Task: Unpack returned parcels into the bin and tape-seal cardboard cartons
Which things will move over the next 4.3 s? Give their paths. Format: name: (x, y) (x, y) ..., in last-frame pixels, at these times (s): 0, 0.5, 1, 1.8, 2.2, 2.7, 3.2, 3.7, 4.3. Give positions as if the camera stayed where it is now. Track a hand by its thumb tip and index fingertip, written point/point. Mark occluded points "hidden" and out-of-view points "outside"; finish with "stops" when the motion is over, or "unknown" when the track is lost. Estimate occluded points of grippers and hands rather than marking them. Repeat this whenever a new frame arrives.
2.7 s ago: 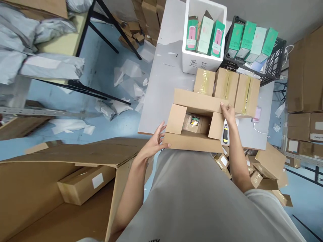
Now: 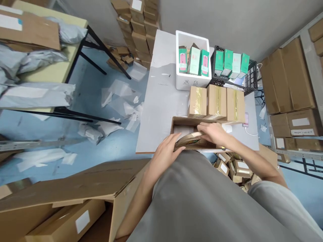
tan book with colourful cover design: (189, 138) (202, 111) (204, 125) (225, 116) (242, 115) (232, 121) (240, 115) (226, 121) (242, 127)
left hand: (183, 146)/(183, 133) (201, 119)/(196, 116) (208, 129)/(209, 126) (223, 124)/(213, 118) (240, 140)/(237, 128) (229, 135)/(220, 127) (237, 142)/(235, 130) (221, 128)/(211, 124) (245, 144)/(251, 139)
right hand: (201, 134)/(199, 134) (220, 118)/(219, 113) (211, 129)/(207, 119) (239, 119)/(235, 113) (240, 126)/(232, 124) (243, 127)/(229, 121) (237, 133)/(233, 119) (242, 126)/(230, 119) (230, 120)/(226, 117)

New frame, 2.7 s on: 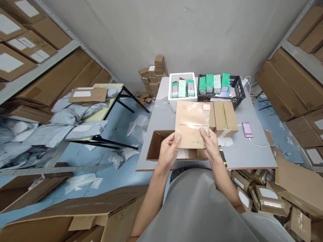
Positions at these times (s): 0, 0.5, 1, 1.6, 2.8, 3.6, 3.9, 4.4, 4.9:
tan book with colourful cover design: (192, 124) (198, 118) (189, 126) (210, 130) (181, 128) (196, 136) (192, 127) (198, 125) (214, 129)
left hand: (181, 135)/(185, 132) (197, 144)/(196, 133) (176, 131)/(179, 131) (206, 145)/(210, 139) unknown
right hand: (200, 128)/(195, 126) (192, 134)/(196, 123) (201, 128)/(196, 124) (200, 126)/(198, 124) (186, 143)/(184, 140) (205, 131)/(209, 128) (206, 130)/(203, 129) (205, 128)/(205, 133) (224, 137)/(222, 130)

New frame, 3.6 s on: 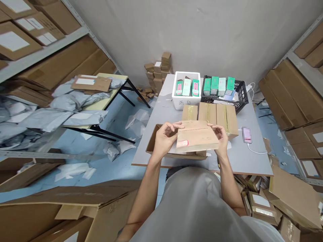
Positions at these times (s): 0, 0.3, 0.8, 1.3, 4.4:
tan book with colourful cover design: (197, 136) (194, 127) (200, 126) (211, 134) (237, 93)
left hand: (184, 132)/(174, 134) (180, 130)/(182, 128) (179, 122)/(184, 121) (212, 134)/(214, 130) (307, 203)/(309, 206)
right hand: (208, 131)/(211, 129) (209, 130)/(206, 129) (208, 129)/(207, 134) (225, 140)/(223, 132) (316, 216)/(303, 211)

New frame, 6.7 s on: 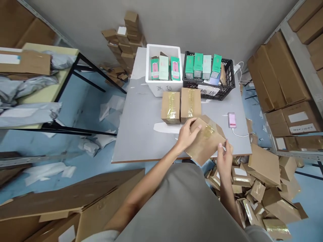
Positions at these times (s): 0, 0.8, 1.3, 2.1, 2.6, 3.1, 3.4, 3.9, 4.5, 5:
long taped carton with white labels: (205, 139) (171, 143) (161, 145) (161, 146) (158, 136) (160, 138) (157, 148) stops
left hand: (199, 126)/(198, 119) (152, 152)/(155, 143) (148, 157)/(150, 145) (148, 151)/(150, 149) (146, 141)/(150, 141) (133, 149)/(147, 148) (139, 149)/(142, 145) (136, 153)/(141, 148) (144, 157)/(146, 152) (137, 149)/(145, 149)
right hand: (221, 144)/(225, 137) (204, 143)/(202, 141) (182, 157)/(185, 146) (180, 147)/(182, 142) (179, 141)/(181, 133) (182, 152)/(184, 146) (184, 145)/(186, 142) (186, 147)/(186, 143) (182, 152)/(183, 147) (186, 145)/(183, 146)

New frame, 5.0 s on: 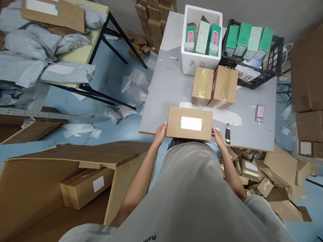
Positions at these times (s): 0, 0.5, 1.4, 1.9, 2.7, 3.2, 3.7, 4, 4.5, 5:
long taped carton with white labels: (189, 124) (190, 121) (192, 125) (202, 125) (195, 122) (210, 123) (187, 121) (181, 121) (196, 121) (194, 121)
left hand: (166, 122)/(170, 124) (170, 132)/(171, 130) (167, 120)/(171, 125) (182, 122)/(184, 126) (174, 117)/(176, 119) (189, 120)/(188, 125) (165, 119)/(164, 119) (160, 119)/(160, 118) (196, 136)/(200, 124) (189, 138)/(194, 125)
right hand: (213, 127)/(207, 129) (207, 136)/(207, 132) (213, 127)/(211, 127) (217, 128)/(218, 120) (213, 122)/(208, 116) (232, 126)/(234, 120) unknown

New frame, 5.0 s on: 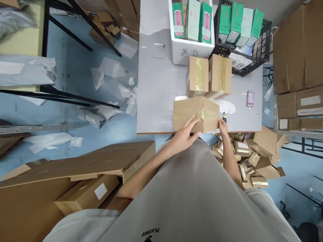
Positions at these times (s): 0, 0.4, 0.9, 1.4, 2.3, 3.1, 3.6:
long taped carton with white labels: (196, 115) (191, 115) (195, 117) (168, 119) (183, 119) (183, 117) (183, 116)
left hand: (200, 132)/(201, 119) (169, 122)/(171, 117) (175, 120)/(175, 118) (151, 122)/(147, 116) (158, 112)/(163, 114) (165, 120)/(163, 109) (157, 119)/(164, 118)
right hand: (219, 117)/(215, 118) (213, 115)/(210, 114) (195, 124)/(198, 114) (198, 121)/(198, 114) (206, 116)/(203, 118) (206, 120)/(202, 119) (206, 122)/(201, 123)

